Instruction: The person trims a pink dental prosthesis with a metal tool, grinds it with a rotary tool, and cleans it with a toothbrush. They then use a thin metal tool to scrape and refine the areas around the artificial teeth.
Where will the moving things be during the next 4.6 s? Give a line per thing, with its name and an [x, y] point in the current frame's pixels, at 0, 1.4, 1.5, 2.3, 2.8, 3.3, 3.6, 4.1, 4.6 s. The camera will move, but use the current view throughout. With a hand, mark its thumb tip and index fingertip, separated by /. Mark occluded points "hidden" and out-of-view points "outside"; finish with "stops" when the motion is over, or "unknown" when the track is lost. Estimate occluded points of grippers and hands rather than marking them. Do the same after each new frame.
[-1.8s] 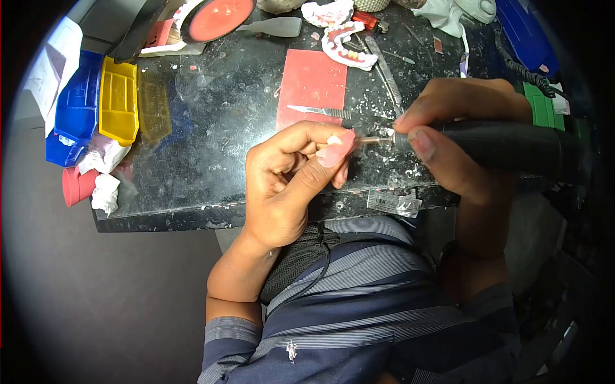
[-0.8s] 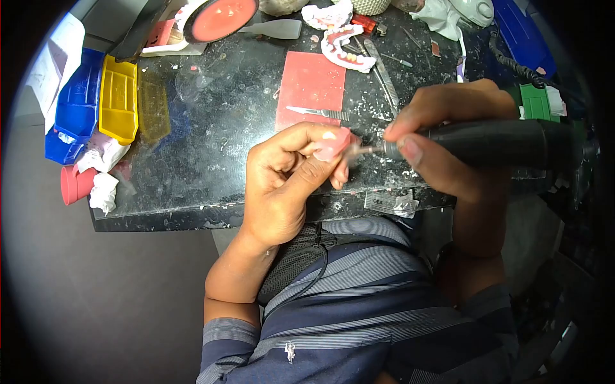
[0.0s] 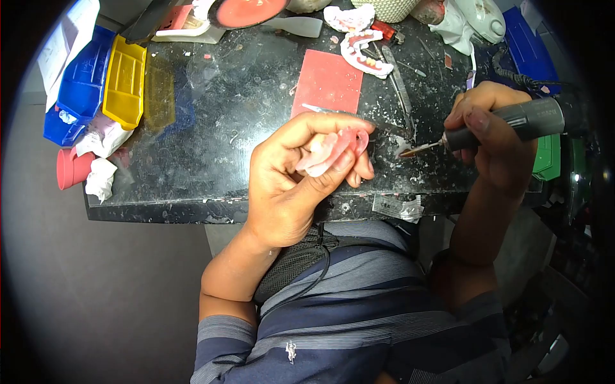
pink dental prosthesis: [332, 152] [258, 246] [254, 250] [183, 217] [179, 205] [196, 199] [199, 201] [211, 227] [231, 248]
black rotary tool: [500, 127] [448, 58] stops
metal scalpel: [346, 116] [355, 117] [353, 119] [370, 90] [390, 133] [412, 186] [452, 165] [453, 138] [449, 280]
left hand: [353, 153]/[366, 125] [276, 254]/[271, 189] [262, 251]/[265, 191] [191, 223]/[178, 187] [183, 232]/[187, 203] [204, 236]/[202, 188] [211, 244]/[211, 185] [226, 253]/[240, 170] [267, 262]/[273, 207]
right hand: [476, 113]/[458, 120] [354, 128]/[360, 114] [357, 126]/[362, 114] [364, 93]/[358, 84] [395, 103]/[363, 71] [412, 186]/[385, 112] [431, 164]/[403, 111] [488, 127]/[432, 121] [417, 368]/[443, 285]

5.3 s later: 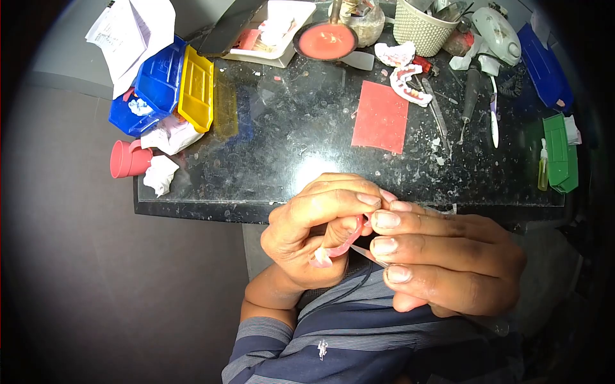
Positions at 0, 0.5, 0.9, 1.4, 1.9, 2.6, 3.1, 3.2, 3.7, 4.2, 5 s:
pink dental prosthesis: [346, 242] [346, 243] [350, 240] [352, 233] [363, 228] [364, 215] [358, 226] [359, 230] [387, 240] [405, 195] [400, 214]
metal scalpel: [382, 264] [382, 264] [386, 253] [469, 241] [447, 217] [432, 197] [455, 185] [486, 184] [459, 221] [447, 230] [473, 235]
left hand: [362, 221]/[369, 200] [368, 261]/[357, 201] [360, 210]/[361, 198] [360, 201]/[358, 187] [353, 200]/[340, 183] [344, 191]/[339, 176] [348, 198]/[333, 184] [355, 199]/[339, 188] [381, 211]/[383, 193] [382, 222]/[372, 164] [355, 201]/[382, 192]
right hand: [397, 307]/[407, 270] [394, 304]/[404, 270] [394, 285]/[400, 261] [475, 301]/[457, 244] [446, 231]/[418, 219] [426, 195]/[397, 202] [476, 182]/[437, 169] [510, 185]/[464, 166] [441, 230]/[440, 219] [410, 216]/[431, 222] [435, 263]/[441, 219]

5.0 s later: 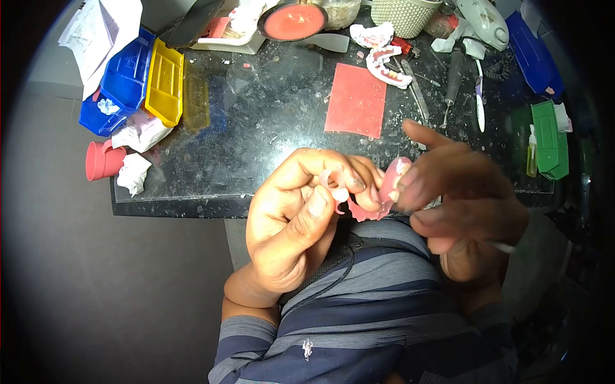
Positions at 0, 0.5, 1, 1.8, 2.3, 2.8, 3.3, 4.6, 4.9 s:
pink dental prosthesis: [373, 206] [376, 240] [377, 243] [373, 195] [366, 208] [376, 226] [375, 186] [371, 161] [371, 160]
metal scalpel: [461, 230] [444, 211] [443, 207] [441, 174] [497, 150] [472, 189] [453, 186] [437, 181] [436, 180]
left hand: [318, 194]/[352, 181] [316, 194]/[366, 180] [325, 196]/[369, 184] [352, 208]/[349, 180] [310, 209]/[328, 145] [313, 227]/[337, 169] [334, 189]/[363, 176] [358, 191]/[354, 166] [363, 189]/[358, 166]
right hand: [417, 263]/[422, 212] [422, 261]/[424, 212] [424, 265]/[424, 211] [428, 179]/[413, 181] [526, 142]/[489, 141] [440, 227]/[465, 175] [407, 194]/[423, 175] [421, 189]/[408, 175] [420, 185]/[405, 174]

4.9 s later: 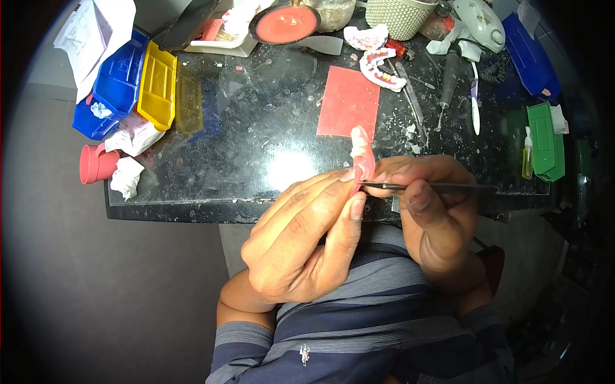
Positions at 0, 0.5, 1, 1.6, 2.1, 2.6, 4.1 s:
pink dental prosthesis: [362, 166] [362, 163] [364, 161] [358, 155] [359, 190] [359, 197] [350, 175]
metal scalpel: [429, 187] [422, 186] [424, 182] [413, 181] [466, 171] [454, 225] [429, 202]
left hand: [353, 196]/[348, 173] [352, 195]/[346, 172] [350, 196]/[348, 172] [347, 189]/[347, 167] [365, 246]/[353, 202] [376, 261]/[355, 210] [369, 232]/[343, 192]
right hand: [412, 192]/[397, 181] [411, 184]/[391, 180] [413, 183]/[395, 174] [403, 178]/[382, 173] [484, 187]/[451, 161] [454, 240]/[431, 218] [415, 206]/[398, 198]

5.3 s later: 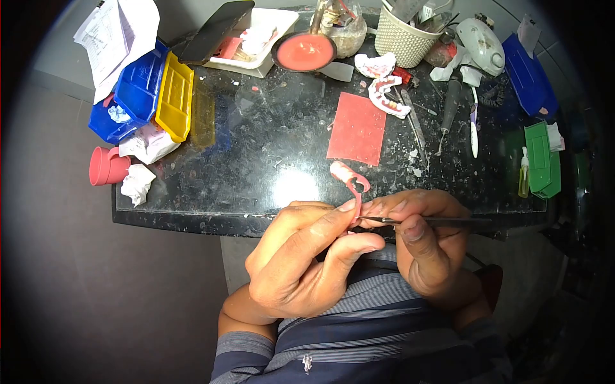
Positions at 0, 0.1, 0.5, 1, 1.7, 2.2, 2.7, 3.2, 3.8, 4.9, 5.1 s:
pink dental prosthesis: [356, 192] [354, 192] [351, 200] [367, 215] [376, 222] [378, 222] [378, 221] [377, 216] [389, 265] [293, 243] [284, 250]
metal scalpel: [425, 222] [425, 223] [443, 219] [456, 222] [427, 279] [428, 280] [429, 281] [432, 272] [464, 177] [365, 152] [365, 152]
left hand: [372, 238]/[350, 204] [371, 234]/[348, 202] [373, 254]/[348, 221] [353, 243]/[342, 226] [364, 251]/[361, 243] [362, 258]/[359, 251] [364, 258]/[361, 248] [362, 254]/[362, 242] [352, 290]/[352, 261] [259, 258]/[273, 239] [251, 263]/[268, 249]
right hand: [409, 228]/[396, 214] [403, 228]/[393, 215] [459, 230]/[430, 210] [487, 236]/[452, 214] [397, 287]/[412, 276] [395, 288]/[414, 281] [392, 283]/[413, 278] [396, 271]/[408, 257] [470, 174]/[446, 170] [490, 200]/[490, 192] [452, 280]/[452, 268]

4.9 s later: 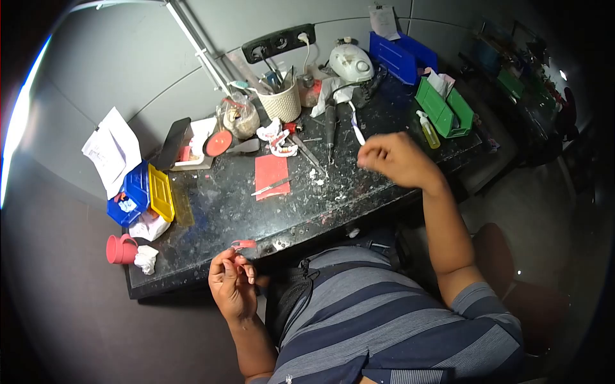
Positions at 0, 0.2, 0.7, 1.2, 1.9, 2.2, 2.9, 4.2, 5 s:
pink dental prosthesis: [241, 249] [237, 254] [240, 252] [238, 255] [233, 252] [230, 251] [224, 246] [263, 218] [241, 215]
metal scalpel: [276, 184] [276, 184] [276, 184] [276, 184] [273, 182] [261, 193] stops
small clear plastic packet: hidden [357, 233] [345, 223] [331, 212] [299, 193] stops
white and purple toothbrush: [356, 125] [356, 125] [356, 125] [356, 125] [356, 125] [356, 125] [365, 113] [291, 208] [286, 225]
right hand: [365, 163]/[367, 159] [378, 235]/[378, 229] [357, 238]/[361, 234] [326, 195]/[331, 191] [291, 176]/[293, 171] [279, 187]/[281, 187] [377, 125]/[377, 124] [305, 216]/[301, 203] [302, 235]/[298, 222]

